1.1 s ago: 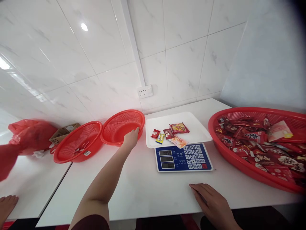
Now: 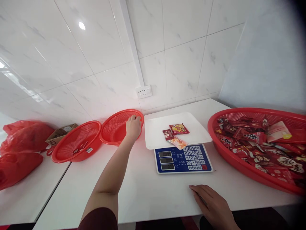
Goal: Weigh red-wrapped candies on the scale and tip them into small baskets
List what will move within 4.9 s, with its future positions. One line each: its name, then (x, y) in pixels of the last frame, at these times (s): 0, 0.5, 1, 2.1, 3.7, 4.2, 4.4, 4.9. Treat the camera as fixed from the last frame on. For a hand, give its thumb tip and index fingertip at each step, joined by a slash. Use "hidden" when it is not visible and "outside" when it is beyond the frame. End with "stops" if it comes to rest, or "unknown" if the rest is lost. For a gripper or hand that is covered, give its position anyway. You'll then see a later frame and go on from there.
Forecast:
orange and white snack packet: (178, 143) (172, 139) (168, 135) hidden hidden hidden hidden hidden
red snack packet with yellow picture: (179, 129) (179, 129) (179, 129) (173, 121) (123, 125) stops
handful of red-wrapped candies: hidden hidden hidden hidden hidden hidden (250, 129) (185, 121)
left hand: (142, 122)/(144, 120) (183, 149)/(188, 145) (172, 136)/(169, 127) (176, 122)/(170, 119) (139, 125)/(139, 120) (142, 127)/(142, 122) (144, 127)/(145, 123) (143, 129)/(144, 125)

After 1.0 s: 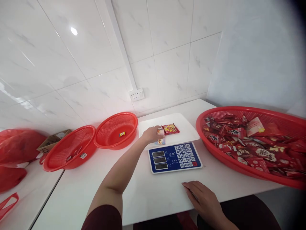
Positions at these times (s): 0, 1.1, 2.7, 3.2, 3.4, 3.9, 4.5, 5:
red snack packet with yellow picture: (170, 129) (165, 122) (118, 129) stops
handful of red-wrapped candies: hidden hidden hidden hidden (231, 126) (175, 121) (160, 128) (163, 132)
left hand: (164, 137)/(161, 128) (167, 123)/(162, 120) (130, 128)/(130, 123) (134, 129)/(134, 125) (136, 129)/(136, 125) (134, 131)/(135, 127) (127, 131)/(129, 127) (125, 133)/(128, 128)

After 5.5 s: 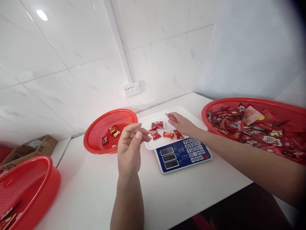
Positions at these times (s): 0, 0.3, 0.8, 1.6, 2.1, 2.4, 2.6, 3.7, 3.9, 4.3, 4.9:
large red and gold foil packet: hidden hidden hidden hidden hidden hidden hidden (196, 135) (170, 131) (144, 123) (122, 120)
red candy packet with black lettering: hidden hidden hidden hidden hidden hidden hidden (227, 152) (221, 158) (183, 131) (160, 130)
left hand: (140, 132)/(140, 126) (137, 133)/(137, 127) (142, 133)/(143, 126) (144, 130)/(144, 124) (148, 130)/(147, 125) (148, 130)/(147, 125) (147, 130)/(147, 125) (197, 154)/(193, 131) (175, 136)/(171, 128) (140, 125)/(138, 122) (118, 127)/(123, 122)
right hand: (167, 121)/(165, 116) (188, 120)/(186, 111) unknown

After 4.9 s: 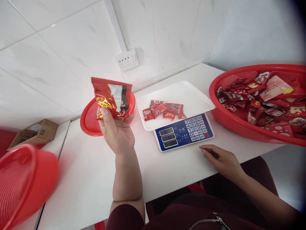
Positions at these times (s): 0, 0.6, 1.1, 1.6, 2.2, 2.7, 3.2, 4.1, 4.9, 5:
small red plastic basket: (98, 118) (98, 118) (98, 118) (98, 118) (98, 118) (98, 118) (98, 118) (33, 152) (11, 165) (11, 165)
small red plastic basket: (25, 185) (25, 185) (25, 185) (25, 185) (25, 185) (25, 185) (59, 185) (84, 186) (94, 150) (95, 146)
handful of red-wrapped candies: (164, 110) (164, 110) (164, 110) (164, 110) (175, 104) (201, 100) stops
large red and gold foil packet: (112, 99) (114, 101) (212, 147) (246, 101) stops
left hand: (103, 107)/(110, 101) (110, 107)/(130, 104) (227, 157)/(209, 125) (167, 113)/(160, 100) (183, 109)/(179, 103) (75, 128)/(64, 130) unknown
right hand: (203, 149)/(199, 147) (200, 151)/(194, 149) (228, 149)/(215, 157) (209, 156)/(196, 146) (210, 152)/(198, 144) (209, 152)/(199, 145) (206, 152)/(198, 145) stops

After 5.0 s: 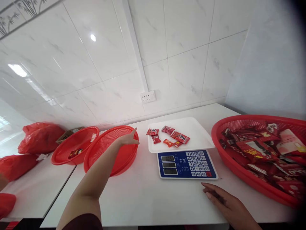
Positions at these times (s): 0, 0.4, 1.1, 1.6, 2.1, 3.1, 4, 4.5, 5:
small red plastic basket: (112, 151) (114, 140) stops
handful of red-wrapped candies: (170, 136) (170, 136) (170, 136) (170, 136) (180, 133) (121, 140) stops
red candy packet with black lettering: (153, 132) (153, 132) (152, 128) (113, 140) stops
left hand: (139, 143)/(135, 129) (154, 145)/(153, 130) (153, 130)/(152, 128) (165, 145)/(164, 128) (178, 136)/(178, 132) (153, 128)/(153, 126) (133, 129)/(133, 126) (144, 122)/(148, 117) (136, 123)/(137, 120)

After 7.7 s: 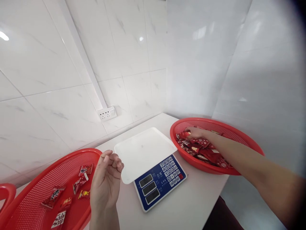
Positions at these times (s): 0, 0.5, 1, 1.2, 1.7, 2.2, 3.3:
handful of small red candies: (185, 135) (185, 123) (141, 154) (138, 155) (115, 155) (136, 159) (125, 160)
left hand: (109, 155)/(111, 152) (128, 155)/(129, 151) (141, 155)/(137, 147) (134, 152)/(133, 149) (114, 151)/(111, 149) (140, 156)/(139, 150) (124, 152)/(122, 149)
right hand: (184, 134)/(184, 133) (184, 127)/(181, 121) (141, 160)/(137, 147) (139, 155)/(137, 143) (147, 147)/(144, 139) (148, 150)/(144, 146) unknown

